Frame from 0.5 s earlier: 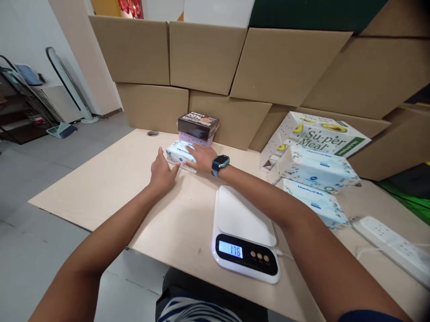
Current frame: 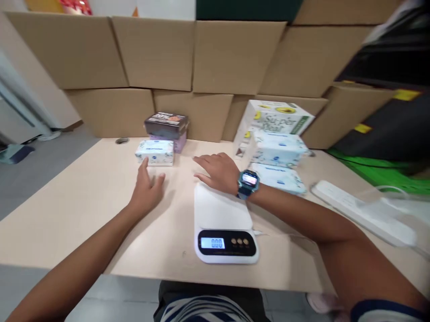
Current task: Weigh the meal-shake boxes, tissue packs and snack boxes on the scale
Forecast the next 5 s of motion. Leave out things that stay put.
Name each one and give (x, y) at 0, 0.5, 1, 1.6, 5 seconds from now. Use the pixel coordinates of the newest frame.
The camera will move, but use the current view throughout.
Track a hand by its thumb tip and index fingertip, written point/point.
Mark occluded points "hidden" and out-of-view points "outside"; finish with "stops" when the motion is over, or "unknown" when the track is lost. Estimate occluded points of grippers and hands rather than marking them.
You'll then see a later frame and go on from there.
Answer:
light blue floral tissue pack: (277, 179) (299, 182) (238, 192) (154, 138) (154, 138)
left hand: (162, 175)/(148, 159) (299, 151)/(290, 169) (184, 179)/(184, 176) (185, 192)/(195, 186) (235, 146)/(259, 145)
right hand: (197, 174)/(195, 159) (318, 172)/(314, 162) (273, 176)/(252, 175) (291, 194)/(263, 185) (392, 190)/(304, 146)

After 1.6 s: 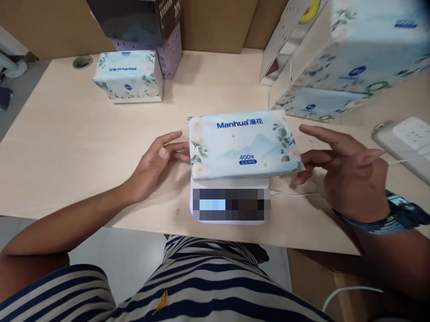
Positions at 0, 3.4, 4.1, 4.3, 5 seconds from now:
light blue floral tissue pack: (366, 46) outside (240, 141) (234, 146) (246, 147)

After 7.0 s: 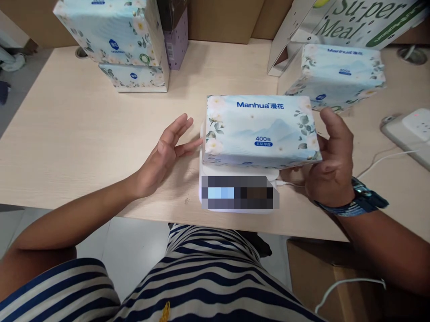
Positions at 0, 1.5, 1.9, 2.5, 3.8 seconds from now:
light blue floral tissue pack: (334, 77) (334, 77) (341, 67) (246, 127) (232, 133)
left hand: (161, 134)/(195, 115) (137, 95)/(101, 46) unknown
right hand: (319, 164)/(326, 107) (277, 91)/(278, 80) outside/(372, 51) (382, 129)/(298, 128) (264, 198)/(306, 110)

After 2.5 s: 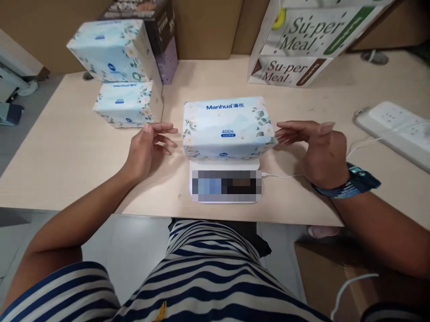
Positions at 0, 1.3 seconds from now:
light blue floral tissue pack: (227, 128) (214, 133)
left hand: (152, 121)/(173, 132) (186, 200)/(178, 134)
right hand: (325, 120)/(272, 127) (243, 186)/(262, 109)

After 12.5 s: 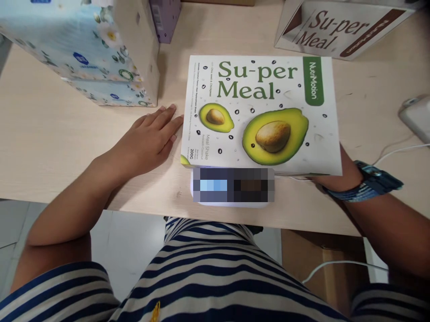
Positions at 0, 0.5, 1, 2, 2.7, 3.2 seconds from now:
white and green avocado Super Meal box: (259, 115) (259, 115) (259, 115) (217, 158) (116, 153) (102, 141)
left hand: (174, 144)/(187, 119) (169, 142)/(178, 123) (101, 88)/(137, 60) unknown

